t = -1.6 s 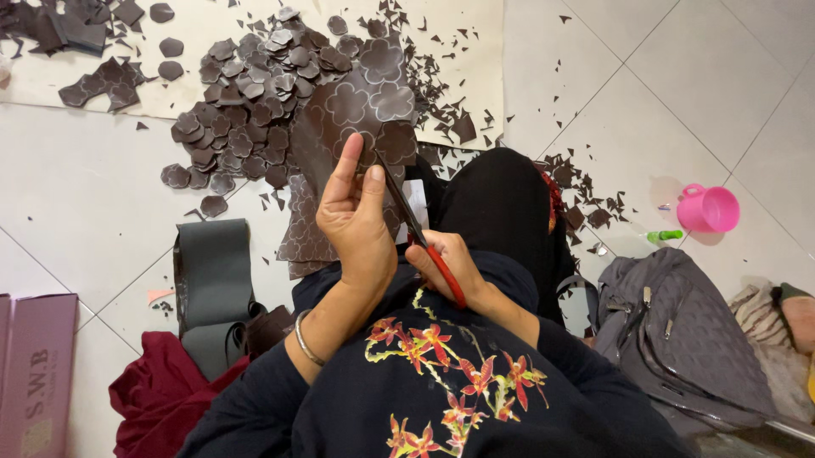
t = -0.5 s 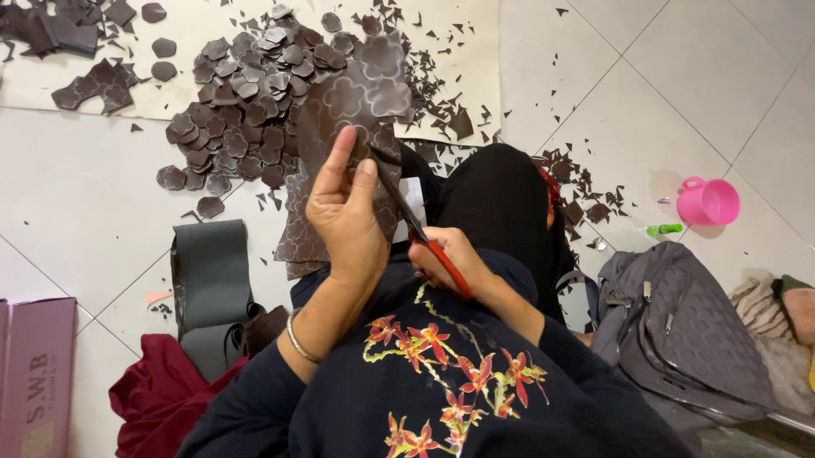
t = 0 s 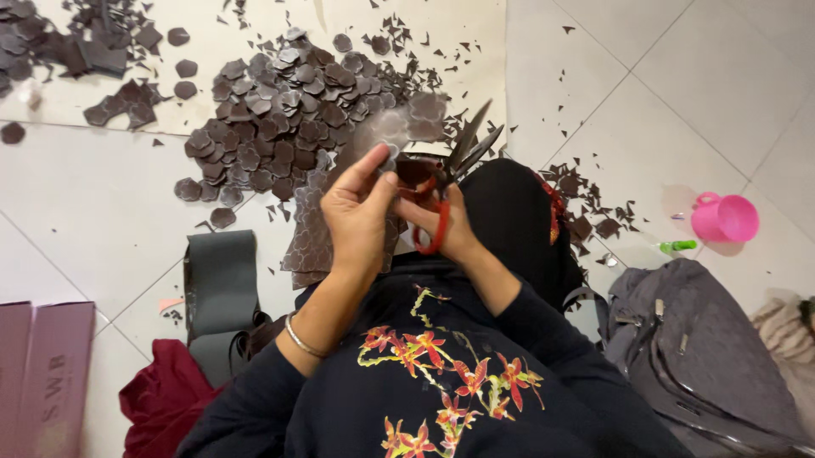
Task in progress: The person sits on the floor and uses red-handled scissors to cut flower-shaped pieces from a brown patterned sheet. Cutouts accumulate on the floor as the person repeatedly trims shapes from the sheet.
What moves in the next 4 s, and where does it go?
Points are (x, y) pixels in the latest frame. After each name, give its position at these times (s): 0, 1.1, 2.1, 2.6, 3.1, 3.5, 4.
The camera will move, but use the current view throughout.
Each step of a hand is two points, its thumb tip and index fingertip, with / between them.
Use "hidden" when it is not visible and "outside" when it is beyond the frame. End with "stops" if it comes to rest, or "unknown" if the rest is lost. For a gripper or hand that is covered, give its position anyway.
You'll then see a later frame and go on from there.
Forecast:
red-handled scissors: (447, 174) (474, 157) (443, 164) (430, 169) (428, 172) (429, 177) (411, 198)
brown sheet with flower outlines: (382, 137) (391, 143) (358, 165) stops
small brown flower cutout: hidden (431, 164) (400, 196) (406, 203) (398, 192) (370, 177) (376, 172)
left hand: (391, 175)/(383, 146) (365, 167)/(363, 149) (393, 179)/(404, 191) (406, 186)/(412, 194) (399, 185)/(409, 190) (376, 172)/(375, 168) (383, 170)/(380, 167)
right hand: (397, 207)/(405, 190) (425, 170)/(438, 168) (411, 192)/(413, 186) (408, 189)/(409, 200) (402, 193)/(404, 199) (420, 182)/(394, 190) (401, 217)/(399, 220)

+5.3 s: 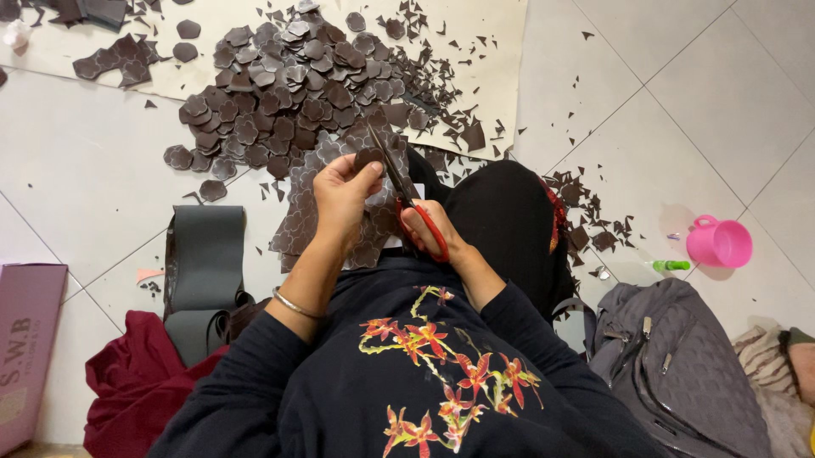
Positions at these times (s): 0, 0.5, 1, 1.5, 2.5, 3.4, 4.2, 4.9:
red-handled scissors: (404, 191) (402, 192) (401, 190) (415, 180) (423, 175) (402, 188) (401, 193) (400, 196)
small brown flower cutout: (369, 160) (369, 160) (370, 161) (375, 171) (382, 180) (376, 167) stops
left hand: (378, 157)/(376, 151) (379, 158)/(377, 154) (381, 159)/(377, 155) (381, 175)/(385, 157) (387, 171)/(390, 158) (386, 168)/(370, 143) (382, 172)/(364, 145) (381, 175)/(365, 145)
right hand: (402, 205)/(407, 226) (403, 212)/(394, 219) (407, 205)/(407, 228) (402, 193)/(395, 202) (401, 193)/(397, 195) (404, 220)/(380, 210) (413, 222)/(384, 222) (419, 217)/(403, 230)

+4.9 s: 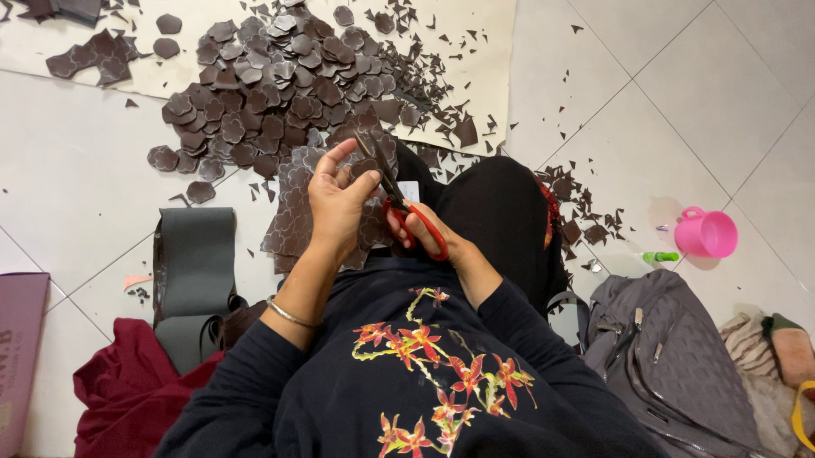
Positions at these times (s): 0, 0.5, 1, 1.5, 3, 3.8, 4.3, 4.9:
red-handled scissors: (393, 193) (392, 195) (392, 195) (393, 197) (425, 165) (439, 160) (453, 160) (450, 160)
brown sheet with flower outlines: (352, 140) (352, 140) (352, 140) (352, 140) (352, 140) (352, 140) (352, 181) (363, 179)
small brown flower cutout: (364, 169) (362, 171) (364, 169) (356, 173) (390, 185) hidden hidden hidden
left hand: (373, 173)/(356, 142) (372, 175)/(349, 141) (373, 175)/(348, 140) (365, 176)/(343, 135) (386, 182)/(385, 172) (243, 109)/(237, 110) (363, 187)/(318, 163) (366, 170)/(356, 157)
right hand: (413, 215)/(397, 228) (416, 219)/(376, 230) (420, 215)/(401, 235) (409, 210)/(405, 234) (395, 183)/(393, 187) (410, 173)/(406, 182) (413, 167)/(415, 170) (408, 178)/(413, 170)

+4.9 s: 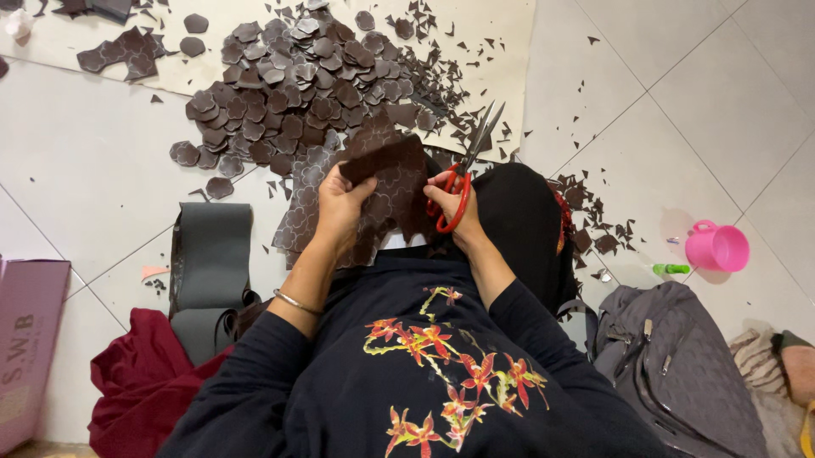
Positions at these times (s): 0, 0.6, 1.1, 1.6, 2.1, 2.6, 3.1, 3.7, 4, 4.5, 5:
red-handled scissors: (463, 165) (479, 165) (489, 167) (502, 164) (504, 164) (410, 204) (416, 204) (480, 166) stops
brown sheet with flower outlines: (386, 181) (372, 164) (391, 156) (405, 163) (397, 172) (334, 148) (337, 154) (377, 178) (384, 181) (392, 175) (381, 154)
left hand: (380, 172)/(371, 159) (375, 179)/(383, 179) (387, 181)/(392, 170) (349, 180)/(358, 171) (361, 214)/(368, 194) (342, 162)/(331, 130) (335, 183)/(333, 154) (332, 215)/(349, 182) (335, 217)/(342, 196) (351, 200)/(355, 195) (347, 181)/(351, 170)
right hand: (420, 182)/(426, 174) (434, 169)/(438, 163) (443, 165)/(459, 148) (452, 163)/(461, 153) (461, 162)/(467, 150) (407, 225)/(398, 219) (436, 231)/(405, 231) (443, 181)/(436, 170) (434, 181)/(438, 171) (435, 180)/(442, 175) (442, 174)/(439, 173)

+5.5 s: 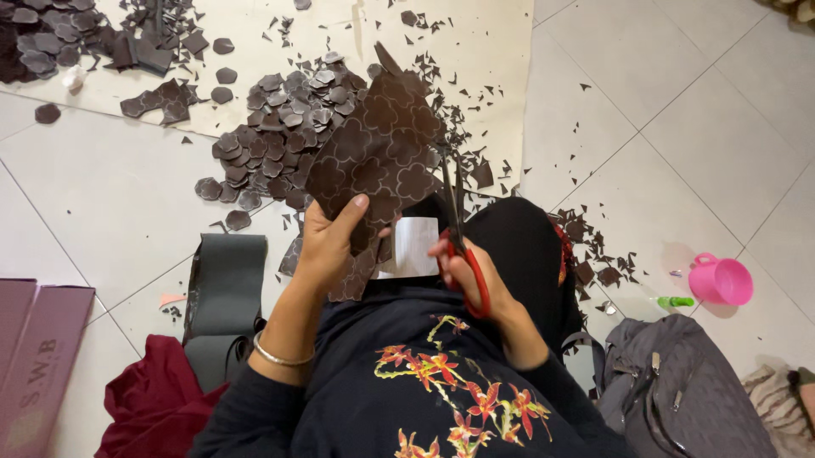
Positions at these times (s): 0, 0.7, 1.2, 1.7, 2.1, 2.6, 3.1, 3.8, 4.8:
red-handled scissors: (456, 238) (479, 290) (528, 270) (544, 230) (519, 238) (533, 230) (483, 310) (467, 308) (468, 310)
brown sheet with flower outlines: (377, 153) (408, 177) (414, 211) (470, 236) (452, 244) (397, 200) (337, 162) (353, 173) (360, 187)
left hand: (363, 195)/(375, 184) (384, 256)/(417, 215) (388, 270)/(410, 222) (405, 279)/(431, 224) (423, 279)/(383, 195) (399, 248)/(398, 205) (387, 240)/(358, 180) (419, 262)/(392, 206) (437, 280)/(423, 245)
right hand: (451, 257)/(434, 254) (495, 339)/(461, 315) (519, 306)/(482, 290) (510, 263)/(509, 237) (489, 255)/(494, 229) (495, 240)/(505, 212) (481, 350)/(476, 326) (474, 346)/(459, 327) (481, 352)/(449, 333)

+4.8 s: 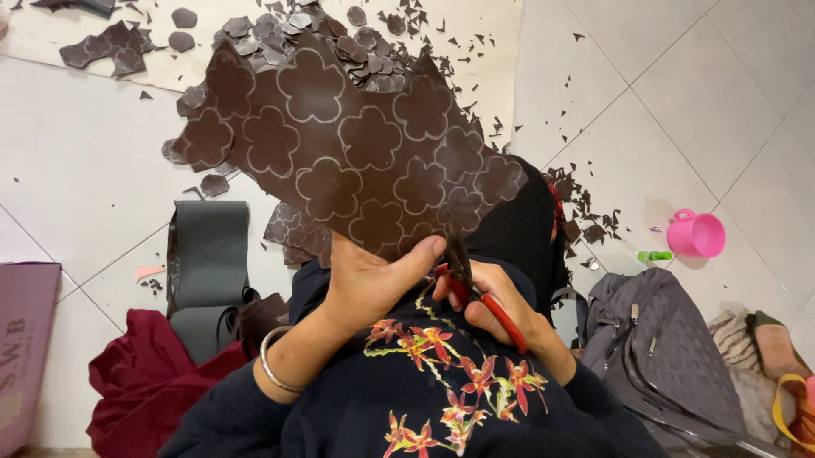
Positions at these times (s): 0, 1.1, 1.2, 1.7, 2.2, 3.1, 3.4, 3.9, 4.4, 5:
red-handled scissors: (462, 272) (465, 270) (465, 271) (471, 270) (481, 273) (469, 265) stops
brown sheet with flower outlines: (350, 146) (353, 143) (354, 143) (363, 140) (379, 139) (377, 140) (380, 140) (386, 138) (387, 140) (368, 136)
left hand: (434, 243)/(419, 208) (436, 250)/(422, 212) (435, 251)/(417, 206) (436, 252)/(414, 194) (432, 260)/(422, 192) (425, 249)/(419, 186) (423, 251)/(409, 173) (426, 252)/(422, 177) (431, 251)/(434, 191) (428, 238)/(417, 184)
right hand: (478, 313)/(442, 294) (489, 318)/(464, 305) (490, 318)/(467, 305) (498, 317)/(480, 304) (504, 321)/(500, 301) (502, 311)/(478, 305) (502, 312)/(488, 305) (509, 312)/(496, 303) (524, 306)/(486, 306) (509, 297)/(478, 303)

